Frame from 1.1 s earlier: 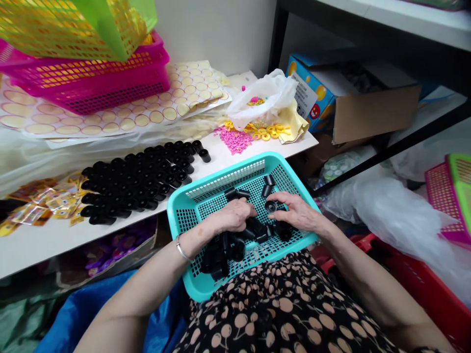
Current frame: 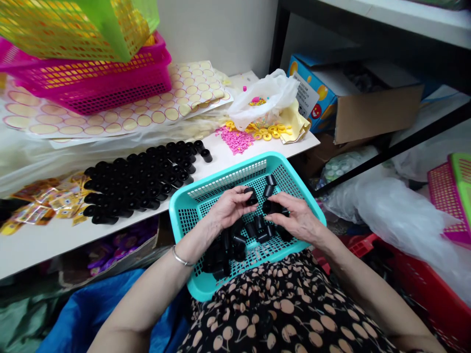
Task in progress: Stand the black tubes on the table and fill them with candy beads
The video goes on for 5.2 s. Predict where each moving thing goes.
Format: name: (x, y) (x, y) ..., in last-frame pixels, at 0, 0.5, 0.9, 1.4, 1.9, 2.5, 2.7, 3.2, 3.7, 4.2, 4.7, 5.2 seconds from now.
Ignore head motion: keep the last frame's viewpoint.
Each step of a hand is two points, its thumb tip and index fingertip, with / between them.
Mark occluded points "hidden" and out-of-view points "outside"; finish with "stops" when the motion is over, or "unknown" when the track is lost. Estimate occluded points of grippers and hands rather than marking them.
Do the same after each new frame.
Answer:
black plastic tube: (272, 207) (278, 210) (287, 210) (289, 213) (285, 209) (273, 207) (242, 183) (222, 173) (206, 164) stops
black plastic tube: hidden hidden hidden hidden hidden hidden hidden (256, 205) (266, 200) (283, 208) (281, 211) (274, 210)
left hand: (254, 196)/(252, 191) (257, 228)/(268, 230) (252, 215)/(258, 219) (273, 229)/(276, 218) (265, 203)/(264, 199) (278, 213)/(281, 204) (252, 186)/(247, 174) (210, 169)/(208, 168) (255, 231)/(257, 234) (261, 233)/(264, 230) (269, 222)/(268, 210) (274, 212)/(275, 212)
right hand: (268, 217)/(265, 203) (275, 218)/(272, 207) (282, 219)/(281, 206) (283, 223)/(281, 209) (278, 216)/(277, 207) (271, 217)/(268, 204) (266, 220)/(266, 201) (265, 212)/(261, 206) (269, 206)/(264, 199) (280, 218)/(276, 204) (280, 217)/(271, 206) (266, 219)/(265, 205)

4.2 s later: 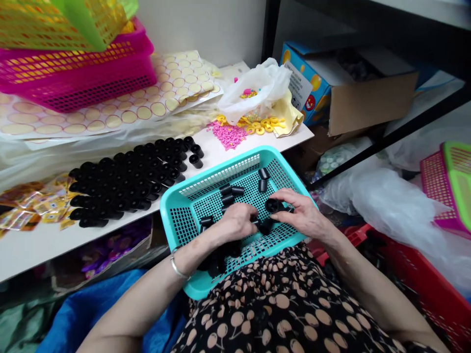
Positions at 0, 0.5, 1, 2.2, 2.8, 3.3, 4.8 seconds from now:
black plastic tube: (273, 205) (271, 207) (264, 206) (186, 139) stops
black plastic tube: hidden hidden hidden hidden (284, 195) (287, 205) (278, 208)
left hand: (255, 229)/(258, 226) (260, 219)/(260, 206) (265, 208)/(267, 208) (199, 158)/(200, 160) (260, 216)/(263, 220) (273, 221)/(275, 215) (277, 217)/(273, 210)
right hand: (273, 214)/(268, 200) (272, 212)/(263, 202) (259, 216)/(257, 202) (259, 233)/(257, 235) (284, 204)/(283, 190) (288, 215)/(283, 199) (278, 215)/(269, 210)

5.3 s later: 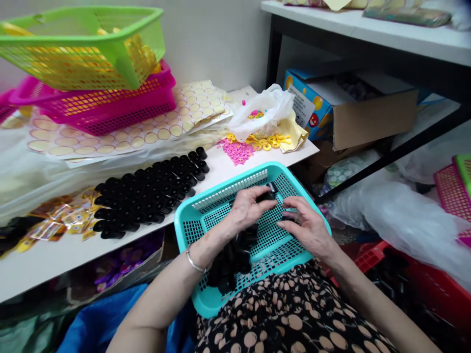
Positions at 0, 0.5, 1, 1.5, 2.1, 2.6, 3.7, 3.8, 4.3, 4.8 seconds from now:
black plastic tube: (265, 196) (214, 175) (210, 173) stops
black plastic tube: hidden hidden (285, 208) (297, 208) (282, 212) (261, 195) (211, 158) stops
black plastic tube: hidden hidden hidden hidden hidden hidden (253, 196) (258, 198) (267, 209) (278, 200)
left hand: (277, 202)/(276, 192) (215, 180)/(216, 179) (271, 200)/(266, 204) (276, 211)/(276, 205) (282, 222)/(284, 215) (269, 206)/(267, 193) (240, 200)/(243, 204) (239, 207)/(241, 210) (246, 209)/(251, 210) (266, 215)/(264, 202)
right hand: (280, 223)/(281, 206) (294, 221)/(286, 224) (283, 215)/(280, 208) (294, 213)/(290, 204) (289, 216)/(279, 210) (286, 218)/(281, 200) (258, 200)/(253, 197) (264, 201)/(257, 199) (271, 217)/(264, 208) (281, 201)/(279, 193)

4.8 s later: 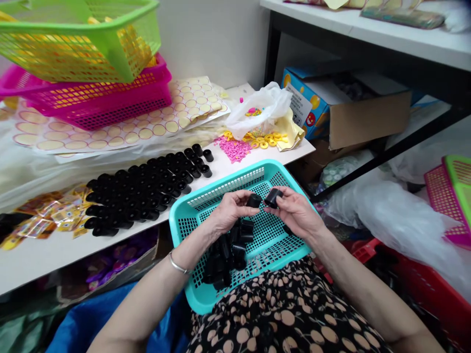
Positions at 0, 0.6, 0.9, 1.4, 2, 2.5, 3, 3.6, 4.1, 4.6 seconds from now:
black plastic tube: (254, 200) (250, 201) (240, 198) (209, 204) (200, 220) (208, 221) (225, 226) (229, 226) (216, 213) (215, 168)
black plastic tube: (273, 197) (272, 202) (272, 204) (239, 213) (239, 213) (239, 213) hidden hidden hidden hidden
black plastic tube: hidden hidden hidden hidden (291, 228) (273, 224) (247, 228) hidden hidden hidden
left hand: (261, 213)/(259, 199) (254, 197)/(252, 197) (242, 191)/(238, 192) (205, 198)/(207, 197) (197, 217)/(201, 213) (211, 220)/(211, 212) (233, 228)/(226, 219) (243, 231)/(238, 218) (220, 220)/(223, 213) (225, 228)/(223, 227)
right hand: (277, 199)/(275, 191) (277, 204)/(278, 196) (269, 209)/(271, 198) (253, 234)/(249, 234) (300, 231)/(294, 229) (272, 232)/(276, 225) (243, 246)/(243, 237) (239, 253)/(235, 218) (223, 217)/(221, 211) (221, 170)/(216, 167)

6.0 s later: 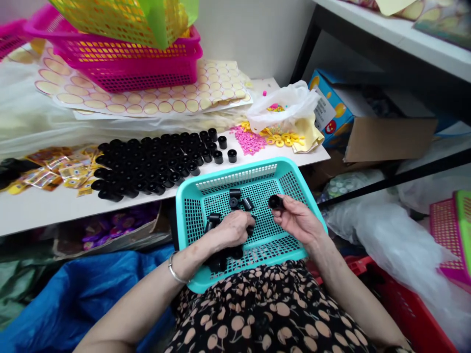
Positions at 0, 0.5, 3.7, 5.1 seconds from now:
black plastic tube: (249, 229) (250, 219) hidden hidden
left hand: (244, 233)/(248, 236) (257, 228)/(256, 221) unknown
right hand: (284, 202)/(279, 197) (280, 211)/(277, 205) unknown

